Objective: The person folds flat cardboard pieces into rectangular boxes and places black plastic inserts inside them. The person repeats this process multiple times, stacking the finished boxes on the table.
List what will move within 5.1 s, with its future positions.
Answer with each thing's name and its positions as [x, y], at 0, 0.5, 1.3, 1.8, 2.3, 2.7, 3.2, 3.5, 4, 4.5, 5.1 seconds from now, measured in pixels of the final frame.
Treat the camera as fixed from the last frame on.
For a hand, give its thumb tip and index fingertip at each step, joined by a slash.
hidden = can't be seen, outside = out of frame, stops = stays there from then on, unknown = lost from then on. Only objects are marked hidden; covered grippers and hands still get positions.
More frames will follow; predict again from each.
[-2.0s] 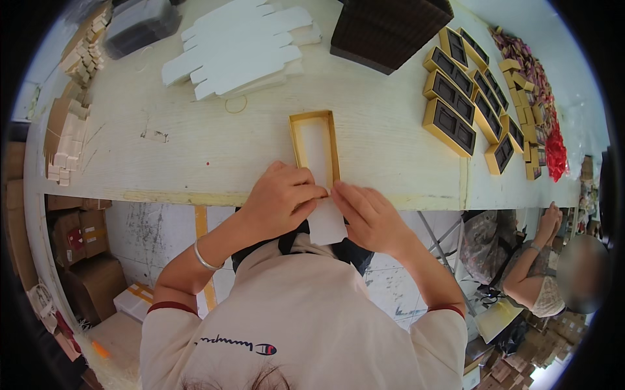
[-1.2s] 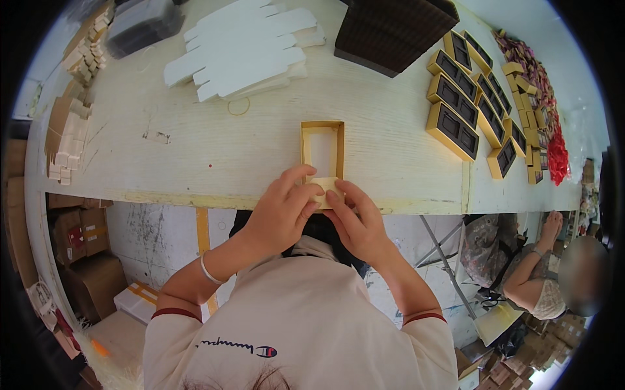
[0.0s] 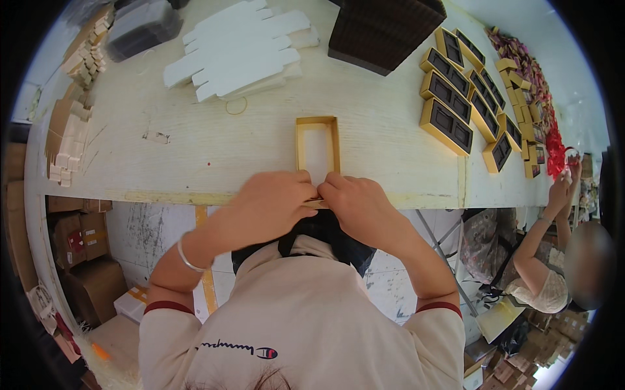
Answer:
gold cardboard box: [318, 159] [309, 173] [318, 166] [322, 161] [322, 167] [334, 170] [319, 178] [319, 176] [323, 175] [444, 128] [447, 125]
black plastic insert: hidden hidden outside outside [400, 76] [336, 166] [319, 166] [319, 168] [323, 170] [448, 126] [451, 123]
gold and white cardboard box: [237, 49] [237, 49] [237, 49] [237, 49] [237, 49] [237, 49] [237, 49] [237, 49] [237, 49] [237, 45] [296, 90]
left hand: [304, 203]/[309, 188] [283, 187]/[311, 140] [294, 195]/[297, 139] [304, 189]/[297, 136] [304, 194]/[300, 131] [315, 199]/[316, 141] [304, 195]/[313, 144] [305, 188]/[320, 149] [300, 200]/[320, 163] [245, 93]/[237, 64] [257, 158]/[259, 147]
right hand: [337, 205]/[331, 201] [327, 219]/[332, 206] [362, 164]/[374, 123] [412, 12]/[429, 18] [448, 63]/[428, 60] [343, 127]/[351, 128] [341, 186]/[335, 158] [338, 189]/[334, 160] [342, 196]/[327, 172] [451, 150]/[455, 133] [381, 191]/[388, 174]

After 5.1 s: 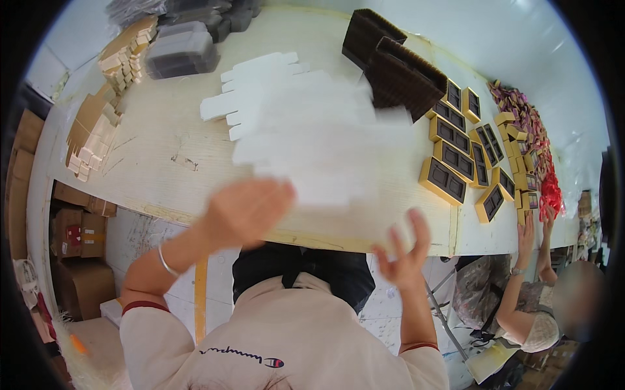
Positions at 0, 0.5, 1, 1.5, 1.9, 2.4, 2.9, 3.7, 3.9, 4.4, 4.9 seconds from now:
gold and white cardboard box: [317, 146] [321, 207] [323, 210] [321, 221] [320, 219] [318, 227] [320, 217] [337, 212] [335, 207] [336, 202] [334, 197]
left hand: [278, 199]/[282, 190] [307, 254]/[313, 240] [310, 229]/[307, 218] [297, 211]/[303, 199] [303, 200]/[319, 195] [305, 207]/[320, 206] [304, 236]/[307, 222] [295, 242]/[309, 231] [309, 244]/[313, 236] [324, 239]/[330, 227] [328, 243]/[326, 233]
right hand: [379, 237]/[386, 223] [333, 255]/[334, 238] [331, 237]/[332, 231] [350, 260]/[344, 241] [325, 242]/[328, 223] [322, 254]/[321, 246] [325, 231]/[335, 225] [326, 256]/[336, 242] [326, 253]/[331, 248] [344, 257]/[337, 237] [349, 246]/[339, 234]

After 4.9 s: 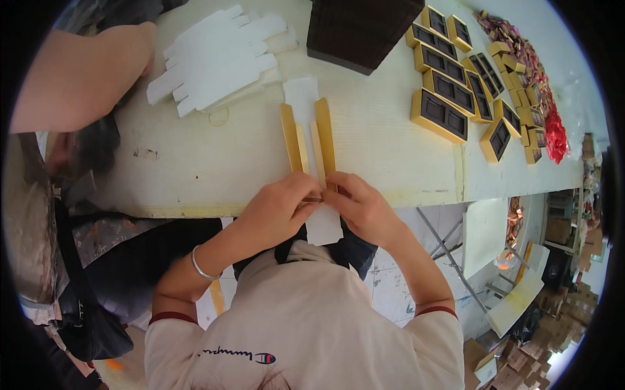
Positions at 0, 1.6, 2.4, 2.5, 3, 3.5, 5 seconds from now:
gold and white cardboard box: [311, 151] [316, 146] [324, 158] [323, 161] [306, 160] [304, 161] [301, 150]
left hand: [314, 205]/[310, 194] [319, 193]/[316, 184] [307, 203]/[298, 193] [309, 202]/[299, 190] [308, 193]/[314, 181] [300, 216]/[304, 189] [297, 200]/[305, 173]
right hand: [340, 204]/[324, 193] [330, 197]/[329, 180] [317, 220]/[306, 199] [315, 226]/[301, 202] [340, 205]/[334, 192] [333, 211]/[332, 198] [316, 190]/[313, 174]

